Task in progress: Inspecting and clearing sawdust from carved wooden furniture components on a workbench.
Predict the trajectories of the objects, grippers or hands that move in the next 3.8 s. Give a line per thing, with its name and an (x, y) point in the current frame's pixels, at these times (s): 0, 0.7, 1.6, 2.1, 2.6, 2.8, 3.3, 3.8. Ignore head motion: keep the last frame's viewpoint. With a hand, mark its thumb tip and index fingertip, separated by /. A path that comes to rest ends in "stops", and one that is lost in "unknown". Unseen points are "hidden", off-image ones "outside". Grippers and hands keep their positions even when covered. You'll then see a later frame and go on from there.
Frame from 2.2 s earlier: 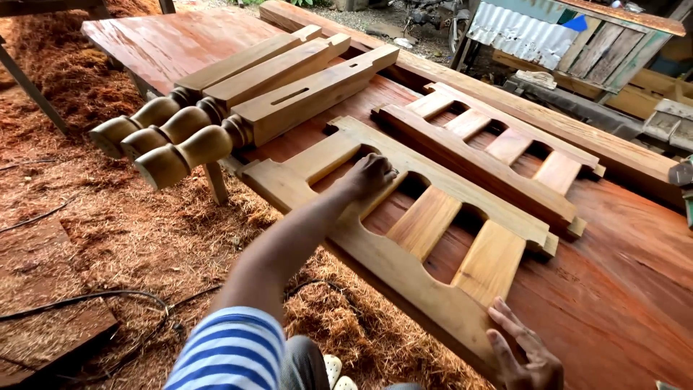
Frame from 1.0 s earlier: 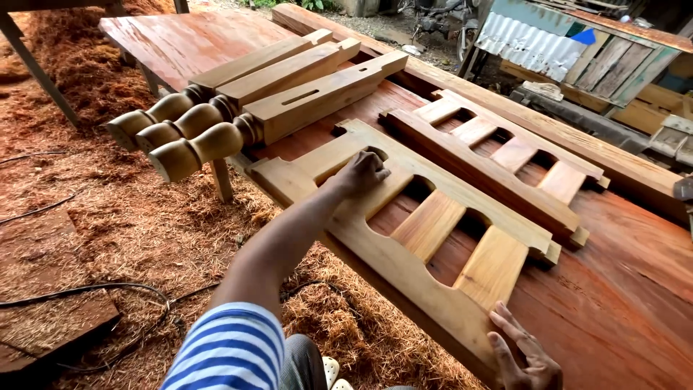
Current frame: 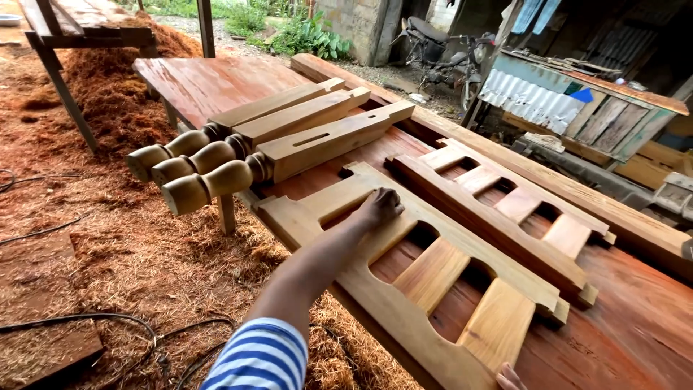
small folded piece of sandpaper: (388, 195) hidden hidden (346, 242) (392, 201) (384, 215) (361, 252) hidden
left hand: (406, 207)/(396, 208) (349, 247)/(340, 247) (382, 232)/(368, 234) (347, 249)/(349, 244) (404, 213)/(396, 215) (392, 231)/(384, 231) (360, 257)/(362, 251) (410, 223)/(413, 220)
right hand: (512, 381)/(510, 364) (487, 372)/(493, 355) outside/(497, 380) (480, 388)/(486, 370) outside/(492, 373) stops

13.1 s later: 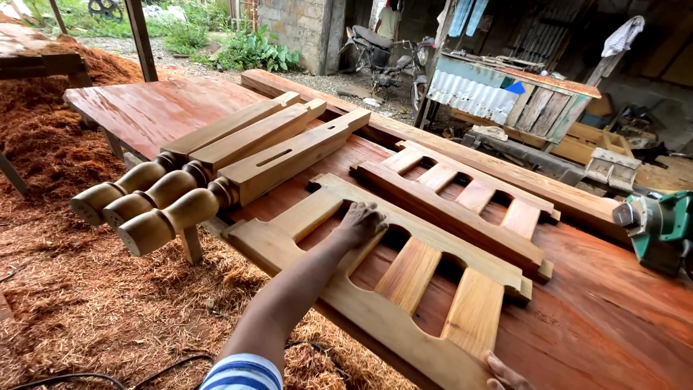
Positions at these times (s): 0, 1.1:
left hand: (388, 226)/(383, 221) (360, 269)/(346, 269)

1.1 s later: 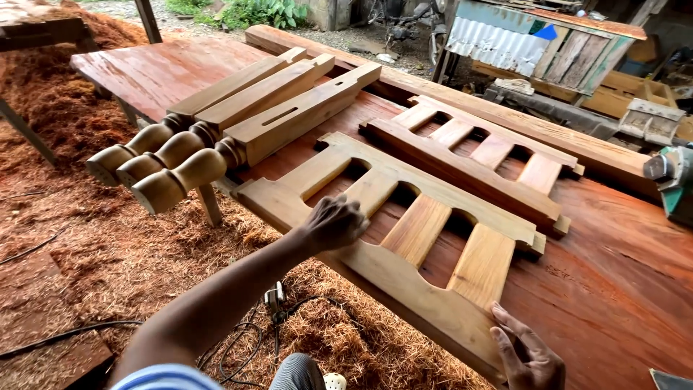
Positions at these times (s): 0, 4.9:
left hand: (368, 223)/(355, 223) (359, 189)/(342, 194)

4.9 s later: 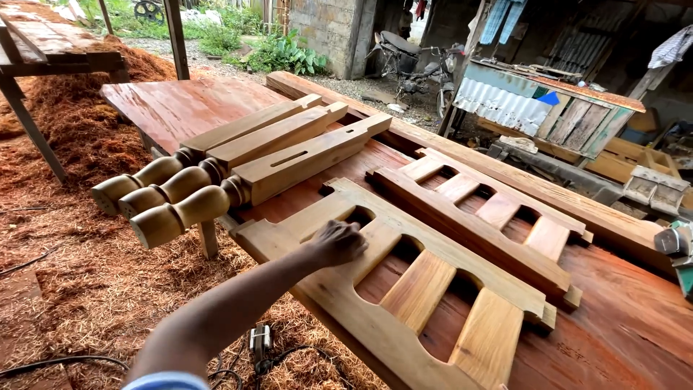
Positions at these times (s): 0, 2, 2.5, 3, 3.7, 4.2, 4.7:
left hand: (367, 246)/(348, 249) (353, 266)/(337, 271) (387, 235)/(377, 234) (308, 204)/(310, 205) (304, 206)/(309, 206) (300, 204)/(308, 202) (297, 201)/(304, 200)

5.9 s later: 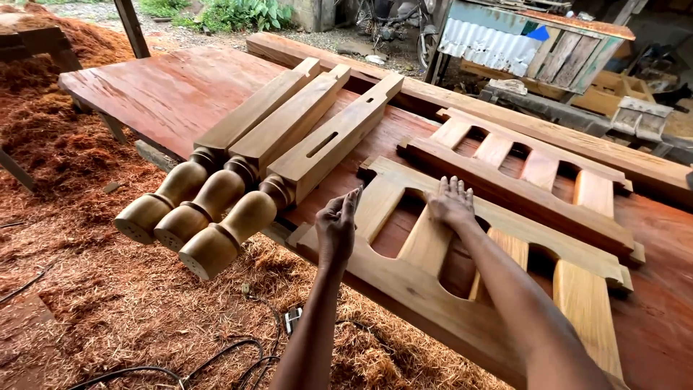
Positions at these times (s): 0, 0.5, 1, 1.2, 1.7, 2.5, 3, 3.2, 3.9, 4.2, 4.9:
small folded piece of sandpaper: (356, 194) (359, 191) (361, 194) (363, 193) (360, 191) (352, 186) (379, 202) hidden hidden hidden hidden
left hand: (351, 195)/(356, 189) (355, 192)/(359, 188) (355, 193)/(362, 190) (357, 192)/(360, 193) (354, 190)/(359, 189) (349, 185)/(356, 183) (379, 202)/(381, 198) (477, 309)/(477, 301) (523, 260)/(505, 263) (527, 244)/(509, 242) (528, 330)/(515, 323)
right hand: (424, 191)/(444, 175) (409, 227)/(421, 203) (398, 314)/(405, 265) (404, 265)/(408, 232) (422, 191)/(436, 176) (485, 246)/(492, 222) outside/(531, 341) outside/(621, 358) outside/(632, 380) outside/(625, 377) outside/(638, 387)

